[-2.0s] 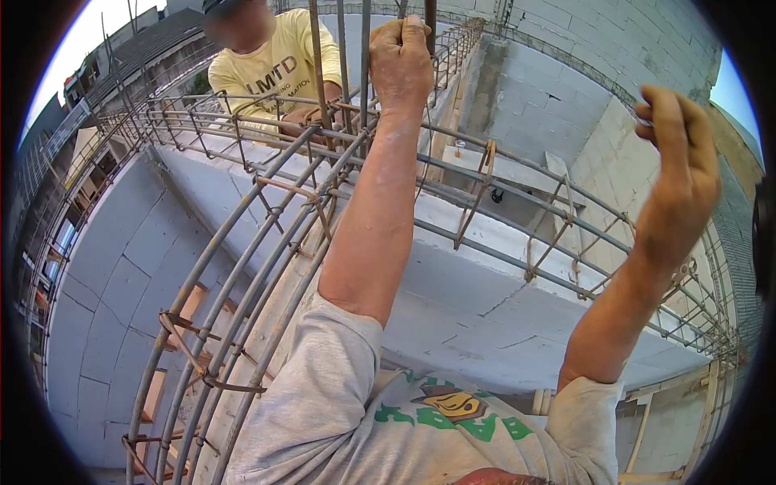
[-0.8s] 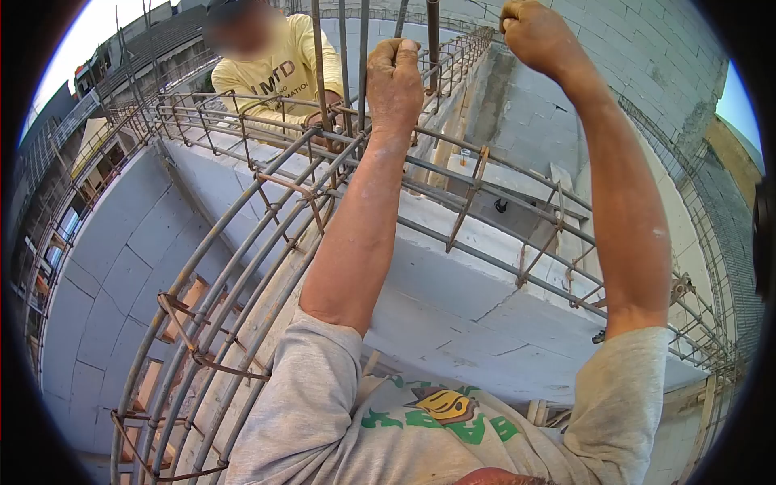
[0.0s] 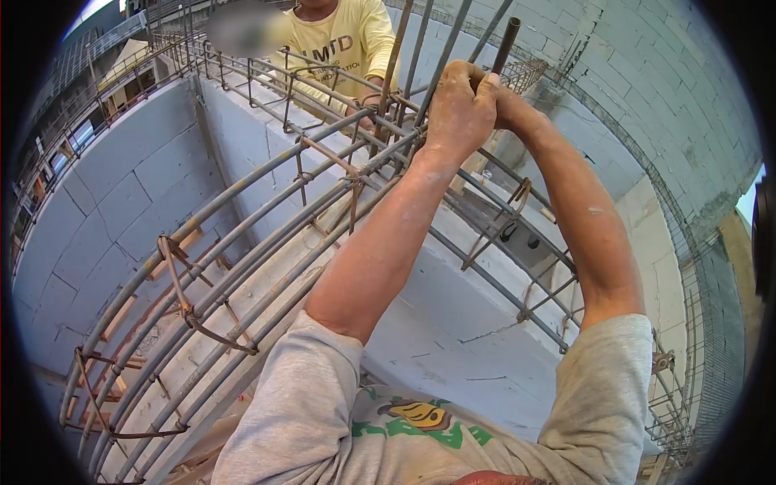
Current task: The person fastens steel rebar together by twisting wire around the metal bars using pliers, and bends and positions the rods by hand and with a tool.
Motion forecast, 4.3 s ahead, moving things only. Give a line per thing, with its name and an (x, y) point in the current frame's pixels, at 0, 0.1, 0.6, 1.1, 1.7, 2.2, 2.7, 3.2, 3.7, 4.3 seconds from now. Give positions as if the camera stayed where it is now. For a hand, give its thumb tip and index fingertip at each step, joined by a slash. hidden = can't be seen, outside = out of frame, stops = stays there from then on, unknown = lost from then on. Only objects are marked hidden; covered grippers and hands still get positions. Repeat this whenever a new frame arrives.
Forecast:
long grey steel rebar rod: (491, 30) (495, 24) outside (476, 48) (458, 59) (452, 56) (449, 47) (454, 40) (462, 38) (460, 49)
left hand: (494, 77)/(478, 76) (494, 79)/(480, 76) (492, 78)/(478, 80) (507, 136)/(488, 110) (448, 196)/(445, 183) (470, 155)/(453, 148) (407, 117)/(399, 113) (395, 125)/(390, 128) (398, 135)/(410, 136) (426, 87)/(415, 90)
right hand: (462, 107)/(451, 90) (467, 102)/(460, 88) (457, 94)/(448, 91) (450, 112)/(437, 112) (452, 104)/(431, 102) (451, 106)/(443, 104) (448, 104)/(433, 94) (450, 110)/(442, 106) (452, 115)/(440, 113) (453, 115)/(437, 112)

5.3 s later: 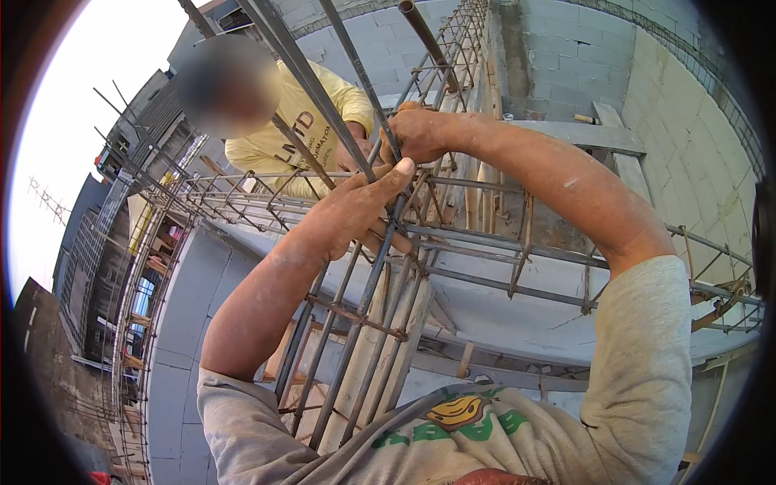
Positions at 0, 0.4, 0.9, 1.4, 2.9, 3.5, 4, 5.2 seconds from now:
long grey steel rebar rod: (360, 73) (357, 71) (384, 65) (386, 69) (340, 89) (341, 85) (341, 81) (378, 61)
left hand: (408, 164)/(395, 186) (405, 162)/(396, 191) (403, 162)/(394, 193) (402, 157)/(400, 196) (397, 150)/(394, 192) (403, 149)/(388, 180) (399, 148)/(391, 179) (408, 155)/(401, 180)
right hand: (400, 164)/(397, 166) (396, 163)/(388, 162) (411, 155)/(395, 156) (414, 152)/(419, 147) (363, 156)/(401, 149) (364, 152)/(392, 152) (366, 155)/(396, 150) (409, 143)/(406, 144)

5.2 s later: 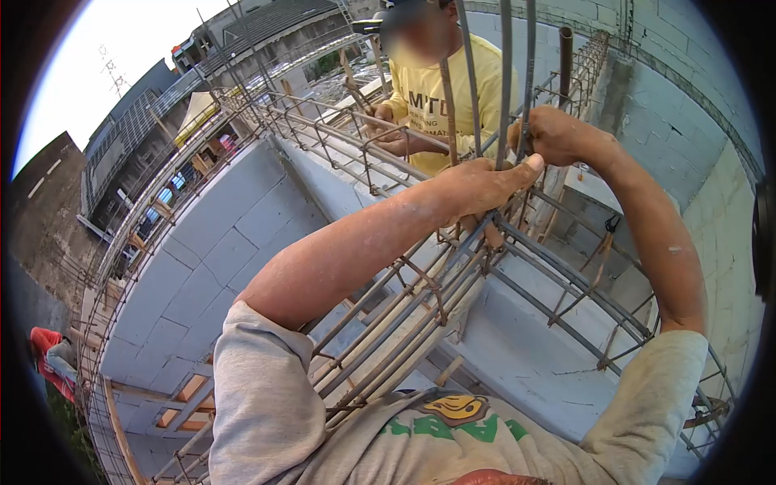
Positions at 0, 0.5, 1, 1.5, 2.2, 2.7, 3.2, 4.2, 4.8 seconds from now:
thin tie wire: hidden hidden (613, 139) (530, 187) (528, 189) (522, 188) (534, 180) stops
long grey steel rebar rod: (530, 67) (515, 83) (524, 89) (525, 88) (528, 81) (530, 79) (532, 58) hidden (534, 74)
left hand: (538, 160)/(506, 178) (542, 160)/(505, 183) (537, 159)/(507, 188) (538, 159)/(508, 185) (532, 157)/(510, 189) (530, 148)/(511, 190) (536, 153)/(519, 185) (549, 154)/(524, 139) (549, 144)/(530, 137)
right hand: (527, 150)/(522, 149) (523, 152)/(519, 154) (544, 215)/(537, 164) (534, 195)/(537, 175) (538, 195)/(535, 186) (527, 185)/(547, 187) (533, 188)/(542, 200) (536, 172)/(544, 190) (534, 172)/(543, 194)

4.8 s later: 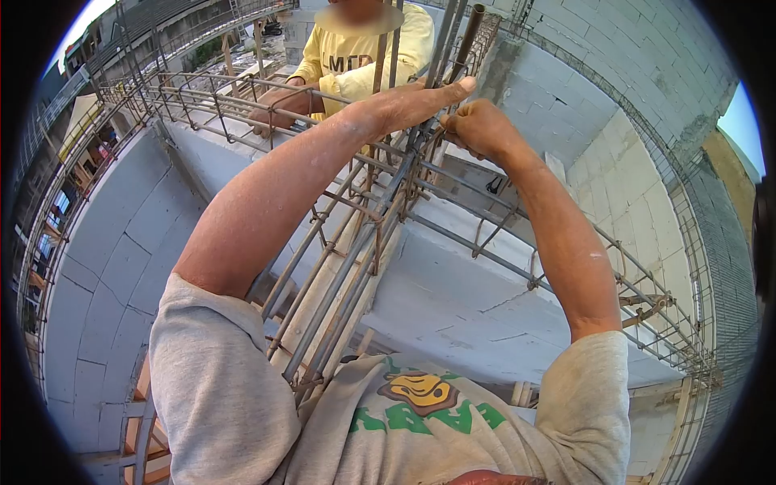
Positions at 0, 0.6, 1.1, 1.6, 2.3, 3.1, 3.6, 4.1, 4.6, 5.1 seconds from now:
thin tie wire: (441, 125) (437, 134) (454, 156) (456, 115) (448, 120) (485, 105) (490, 90) (478, 101) (492, 101) (454, 115)
long grey steel rebar rod: (453, 36) (456, 26) (454, 23) (458, 17) (450, 39) outside outside outside outside outside
left hand: (468, 89)/(438, 92) (473, 90)/(443, 91) (474, 88)/(436, 94) (475, 87)/(435, 98) (476, 87)/(426, 109) (468, 84)/(427, 86) (462, 81)/(421, 89) (463, 76)/(425, 92) stops
right hand: (445, 119)/(454, 138) (461, 156)/(457, 154) (501, 204)/(486, 193) (486, 123)/(474, 116) (462, 127)/(449, 120) (453, 137)/(454, 132) (444, 123)/(454, 137) (467, 132)/(448, 118) (462, 136)/(441, 125) (448, 131)/(450, 122)

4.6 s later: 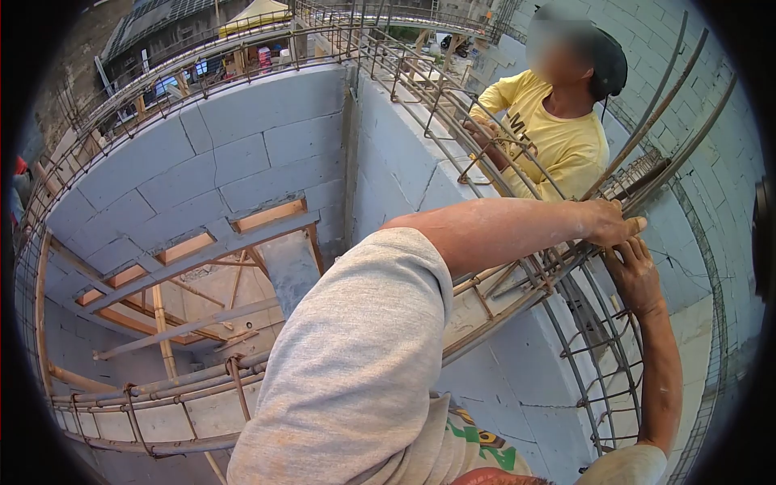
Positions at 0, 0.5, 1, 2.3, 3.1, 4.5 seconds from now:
rusty metal pliers: (636, 449) (636, 449) (636, 449) (636, 449) (622, 468) (641, 279)
thin tie wire: (649, 250) (618, 242) (615, 249) (602, 250) hidden (610, 251)
long grey steel rebar rod: (694, 143) (694, 141) (688, 151) (670, 167) (681, 143) (659, 178)
right hand: (616, 262)/(608, 246) (607, 252)/(612, 246) (621, 249)/(616, 244) (606, 254)/(614, 257) (612, 470)/(606, 479) (642, 309)/(649, 295)

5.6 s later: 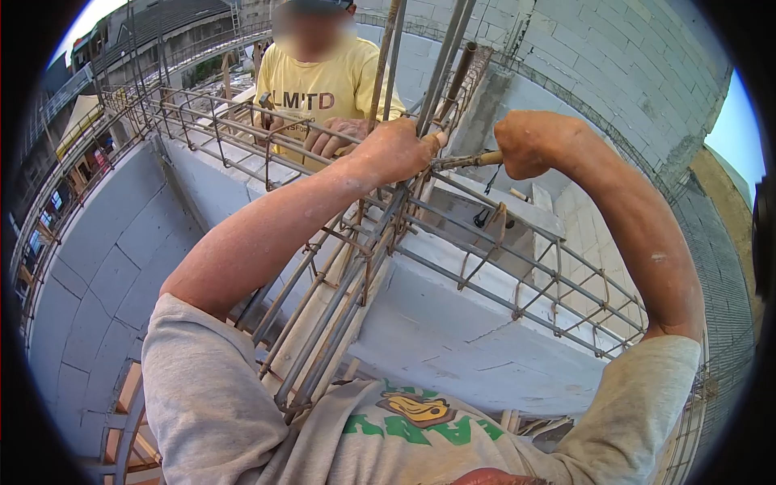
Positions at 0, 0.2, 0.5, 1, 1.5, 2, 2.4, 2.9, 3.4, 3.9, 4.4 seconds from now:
rusty metal pliers: (483, 159) (483, 159) (489, 155) (498, 152) (499, 142) (515, 148) (509, 139) stops
long grey steel rebar rod: (455, 51) outside stops
left hand: (448, 139)/(414, 141) (452, 152)/(411, 147) (463, 202)/(441, 141) (489, 193)/(473, 133) (498, 176)/(484, 167) (510, 188)/(500, 132) (521, 169)/(506, 165) (514, 177)/(492, 156) (518, 177)/(505, 150) (522, 171)/(494, 157) (520, 184)/(502, 131)
right hand: (526, 163)/(528, 163) (517, 171)/(528, 160) (515, 178)/(530, 161) (519, 179)/(534, 167) (519, 147)/(495, 111) (548, 153)/(545, 154) (525, 138)/(506, 102) (540, 133)/(518, 105) (542, 164)/(538, 137) (530, 129)/(518, 104) (553, 157)/(557, 149)

